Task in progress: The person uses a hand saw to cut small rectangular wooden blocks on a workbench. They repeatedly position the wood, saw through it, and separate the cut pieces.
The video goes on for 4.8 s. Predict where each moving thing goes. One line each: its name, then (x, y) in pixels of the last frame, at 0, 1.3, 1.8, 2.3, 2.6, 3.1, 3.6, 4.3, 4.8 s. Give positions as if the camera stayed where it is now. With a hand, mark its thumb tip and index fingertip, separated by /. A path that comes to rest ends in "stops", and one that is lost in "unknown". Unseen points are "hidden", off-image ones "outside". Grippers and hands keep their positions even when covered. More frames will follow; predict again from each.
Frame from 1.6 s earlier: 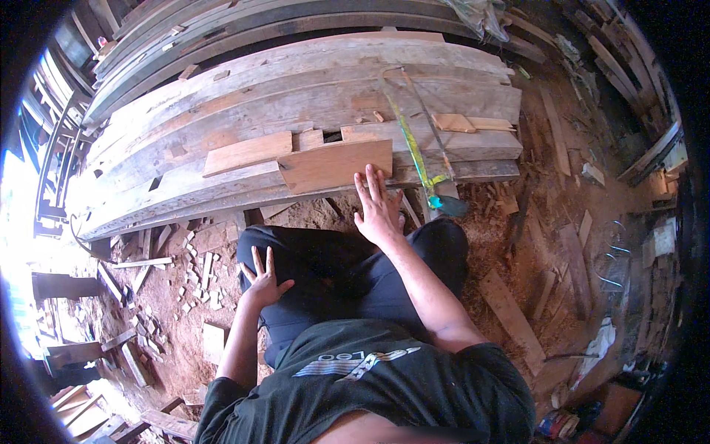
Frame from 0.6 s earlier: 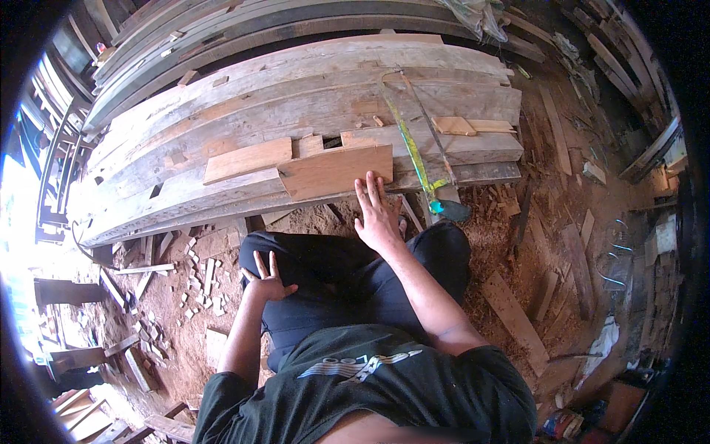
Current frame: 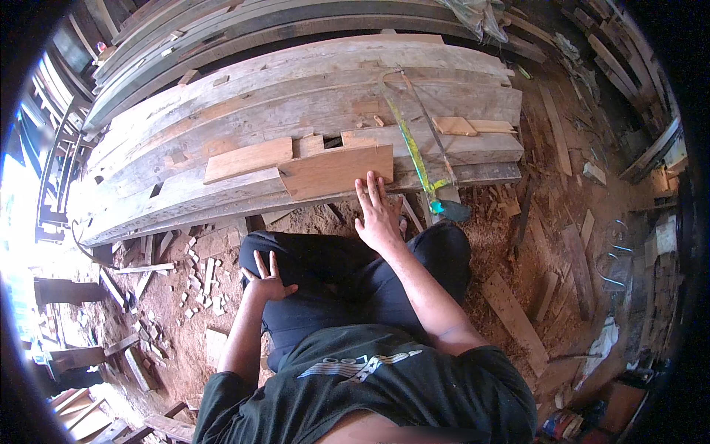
yellow-green hacksaw: (415, 154) (415, 154) (415, 154) (415, 154) (413, 151) (432, 150) (394, 155) stops

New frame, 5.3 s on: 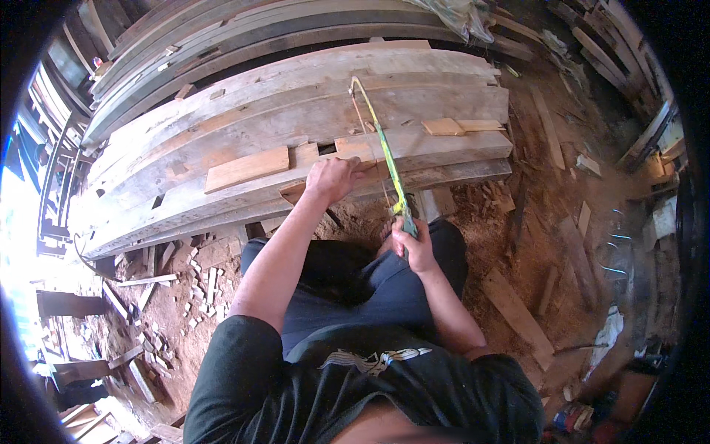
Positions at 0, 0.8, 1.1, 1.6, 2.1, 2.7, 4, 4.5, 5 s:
yellow-green hacksaw: (388, 157) (394, 161) (396, 176) (393, 167) (393, 158) (386, 155) (391, 165) (394, 175) (377, 154)
right hand: (393, 235)/(397, 236) (397, 235)/(401, 240) (397, 252)/(402, 257) (397, 239)/(402, 245) (398, 228)/(401, 236) (389, 227)/(395, 233) (395, 237)/(401, 244) (396, 248)/(402, 253) (375, 220)/(381, 227)

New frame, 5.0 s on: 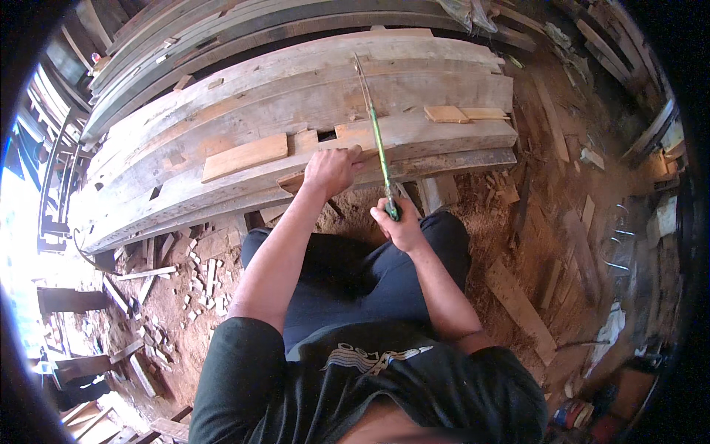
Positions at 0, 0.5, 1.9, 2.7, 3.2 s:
yellow-green hacksaw: (378, 139) (387, 134) (391, 142) (394, 148) (403, 173)
right hand: (376, 208)/(383, 215) (391, 197)/(395, 203) (397, 219)/(405, 228) (396, 229)/(405, 238) (407, 263)/(414, 263)

